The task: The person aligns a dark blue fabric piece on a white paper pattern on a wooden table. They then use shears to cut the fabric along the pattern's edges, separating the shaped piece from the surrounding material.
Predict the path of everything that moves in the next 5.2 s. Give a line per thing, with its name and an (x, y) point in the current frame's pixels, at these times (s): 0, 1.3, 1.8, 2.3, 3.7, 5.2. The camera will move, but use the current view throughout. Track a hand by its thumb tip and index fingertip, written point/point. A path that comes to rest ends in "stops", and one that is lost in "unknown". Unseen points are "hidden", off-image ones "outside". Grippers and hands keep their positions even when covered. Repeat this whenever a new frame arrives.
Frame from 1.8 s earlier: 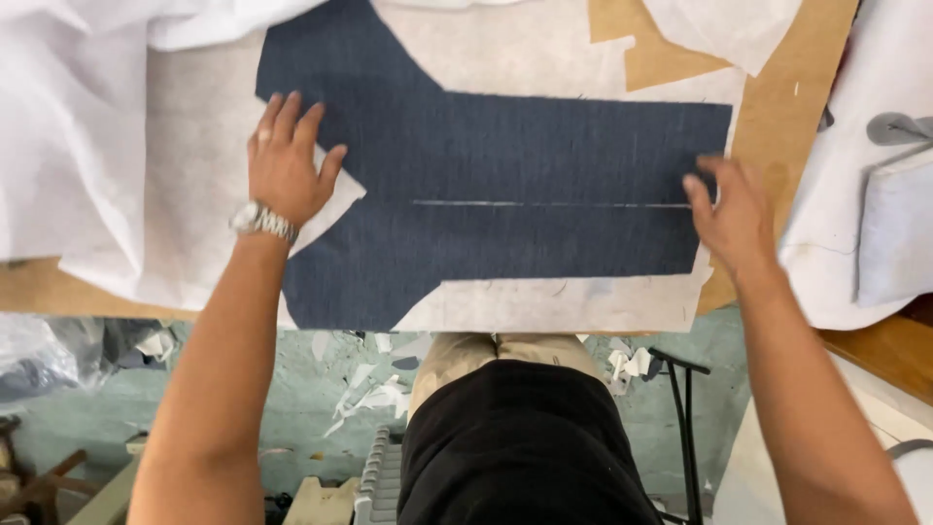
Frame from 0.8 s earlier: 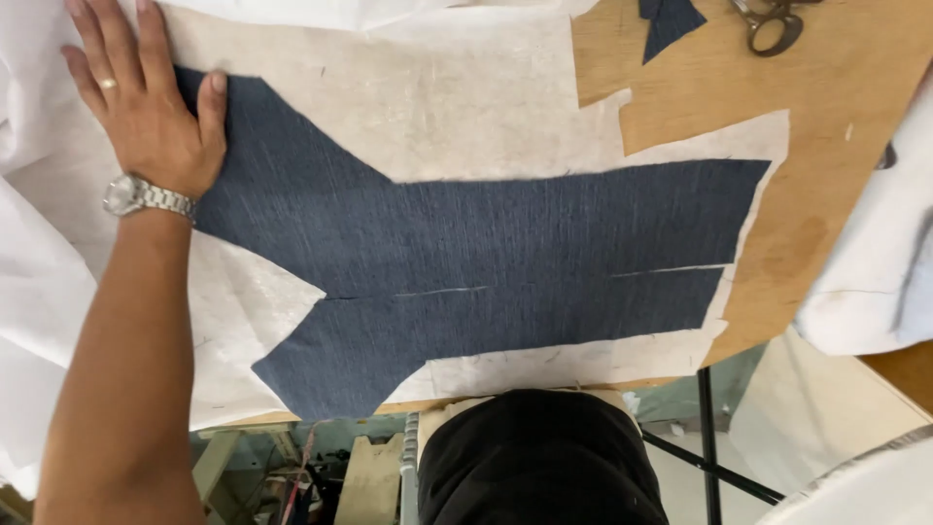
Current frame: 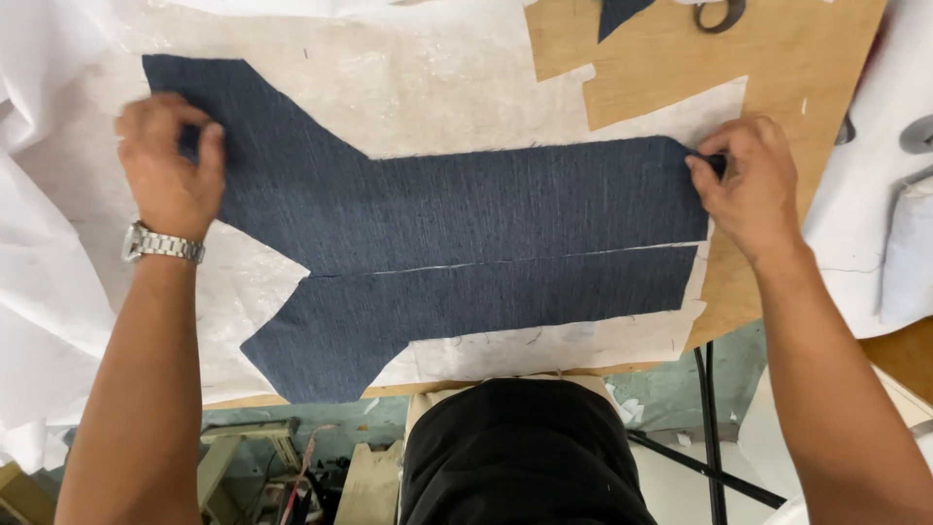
wide dark blue fabric piece: (430, 207) (436, 194) (447, 192) (457, 213) stops
left hand: (210, 122)/(199, 113) (170, 119)/(112, 88) (297, 160)/(240, 110) (277, 116)/(212, 59) (271, 277)/(223, 261) (292, 291)/(265, 277)
right hand: (695, 158)/(707, 146) (684, 175)/(709, 141) (648, 192)/(675, 150) (648, 197)/(672, 165) (690, 258)/(706, 241) (691, 249)/(725, 238)

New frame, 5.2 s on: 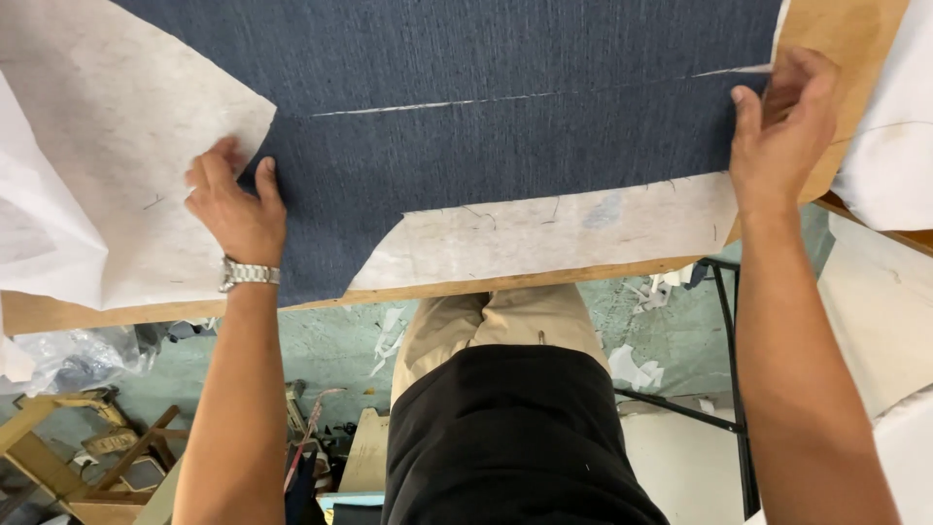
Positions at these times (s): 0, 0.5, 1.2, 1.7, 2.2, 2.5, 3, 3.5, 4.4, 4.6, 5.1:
wide dark blue fabric piece: (474, 36) (474, 36) (474, 36) (474, 36) (474, 36) (474, 36) (474, 36) (474, 36) (428, 12) outside outside
narrow dark blue fabric piece: (466, 153) (468, 147) (399, 176) (399, 176) (399, 176) (423, 163) (462, 156) stops
large white interfacing sheet: (124, 109) (124, 109) (189, 207) (207, 234) (194, 248) (192, 251) (187, 238) (206, 129) stops
left hand: (264, 158)/(233, 141) (348, 201)/(299, 157) (296, 284)/(249, 274) (227, 275)/(205, 273) (345, 307)/(319, 280) (313, 250)/(258, 218) (249, 296)/(250, 274) (246, 211)/(212, 188) outside outside outside
right hand: (746, 81)/(793, 55) (683, 140)/(737, 84) (522, 222)/(527, 195) (358, 299)/(341, 278) (374, 307)/(363, 294) (469, 276)/(468, 265) (615, 285)/(617, 270) (548, 204)/(562, 161) outside outside outside

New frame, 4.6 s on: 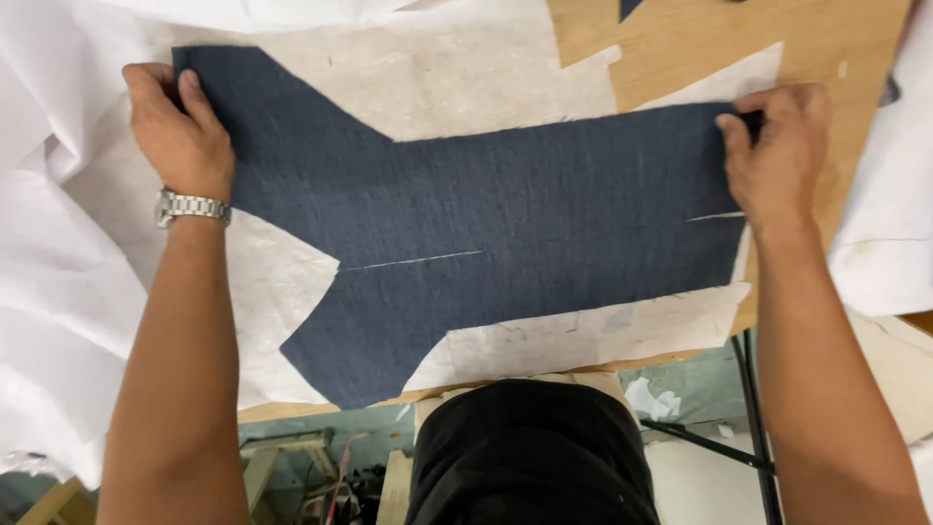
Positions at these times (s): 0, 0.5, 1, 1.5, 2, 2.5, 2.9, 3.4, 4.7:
wide dark blue fabric piece: (452, 193) (445, 153) (452, 175) (443, 183) (499, 249) stops
left hand: (190, 79)/(180, 83) (171, 38)/(141, 19) (246, 183)/(195, 177) (225, 182)/(217, 186) (322, 194)/(254, 154) (313, 149)/(251, 99) (288, 108)/(223, 46) (341, 263)/(291, 229) (333, 276)/(324, 270)
right hand: (727, 114)/(744, 100) (750, 123)/(786, 91) (741, 183)/(753, 190) (717, 203)/(747, 183) (689, 191)/(758, 142) (647, 176)/(714, 116) (686, 167)/(752, 114) (721, 263)/(733, 258) (700, 253)/(734, 254)

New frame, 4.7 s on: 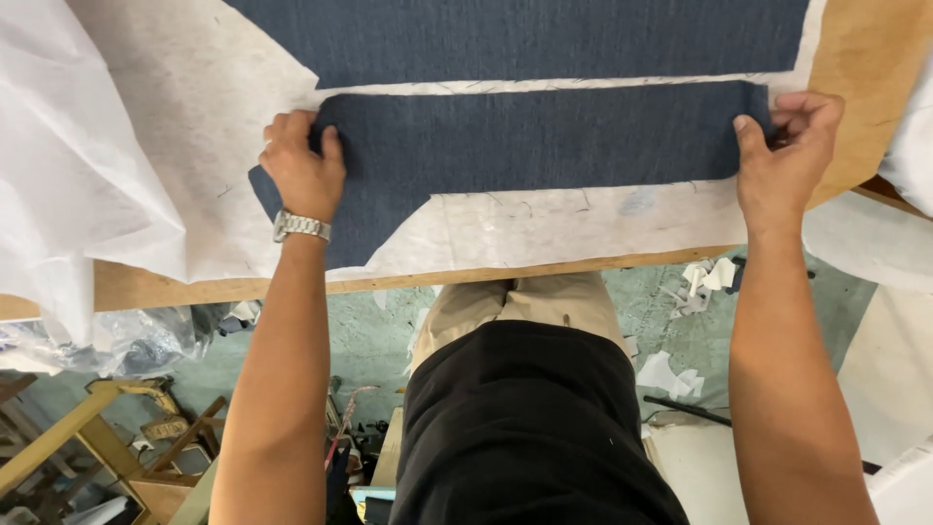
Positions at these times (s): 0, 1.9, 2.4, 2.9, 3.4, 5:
left hand: (328, 131)/(319, 122) (313, 217)/(263, 196) (310, 220)/(269, 191) (289, 263)/(269, 238) (361, 222)/(317, 191) (517, 115)/(462, 77)
right hand: (746, 116)/(789, 106) (735, 138)/(779, 96) unknown

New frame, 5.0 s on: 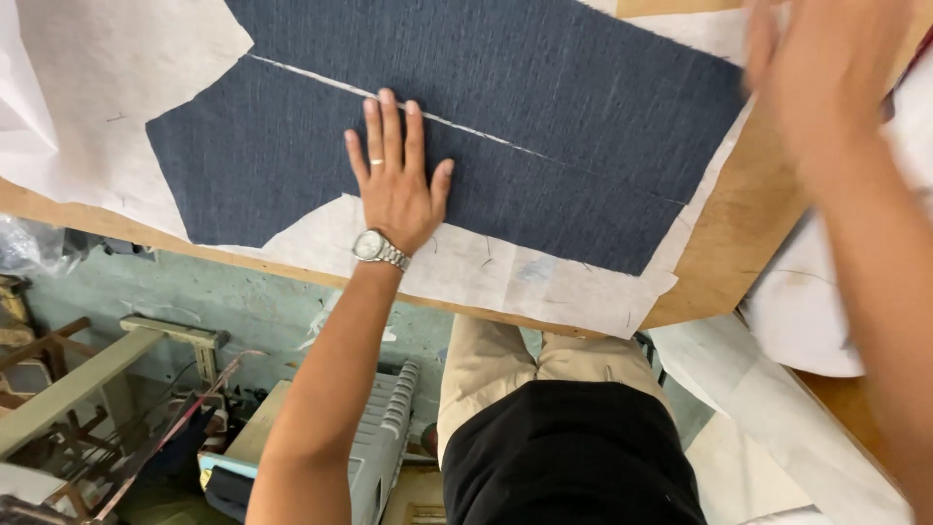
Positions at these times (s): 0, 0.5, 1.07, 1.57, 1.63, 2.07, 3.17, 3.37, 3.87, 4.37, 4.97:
metal shears: hidden hidden outside hidden hidden hidden (589, 368) (606, 353) (621, 338) (635, 309) (658, 278)
left hand: (447, 158)/(407, 103) (331, 128)/(280, 81) (320, 134)/(278, 75) (549, 294)/(540, 243) (577, 295)/(574, 244) (619, 291)/(635, 243) (592, 295)/(616, 257) (596, 298)/(619, 259) (598, 298)/(622, 259) (641, 222)/(662, 200) (638, 226)/(666, 199)
right hand: (727, 55)/outside (611, 253)/(625, 223) (659, 204)/(668, 180) unknown

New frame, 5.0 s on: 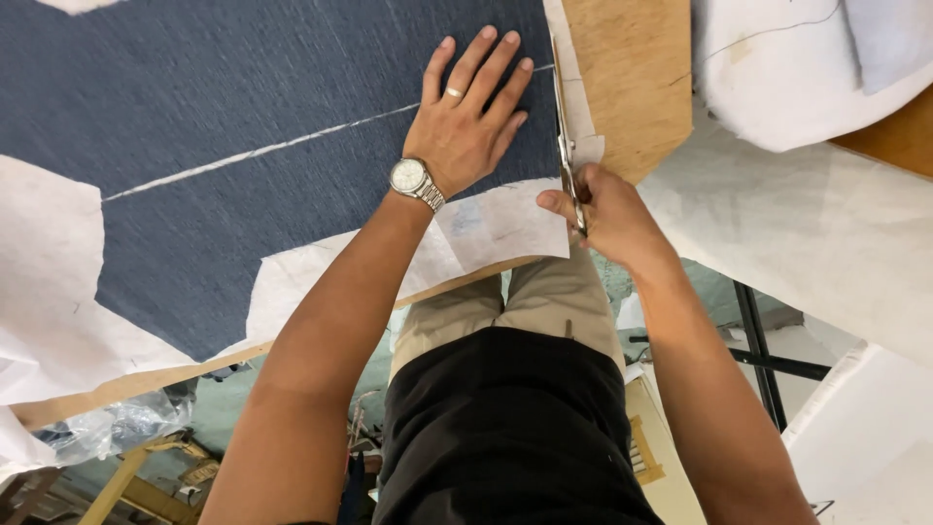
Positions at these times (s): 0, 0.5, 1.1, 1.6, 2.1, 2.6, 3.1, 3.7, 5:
metal shears: (566, 153) (563, 108) (543, 57) outside outside outside outside outside outside
left hand: (527, 110)/(531, 63) (511, 93)/(508, 45) (501, 75)/(496, 21) (506, 75)/(500, 13) (508, 40)/outside outside outside outside outside
right hand: (538, 196)/(567, 208) (536, 168)/(563, 180) (514, 118)/(548, 135) (522, 50)/(559, 71) outside outside outside outside outside

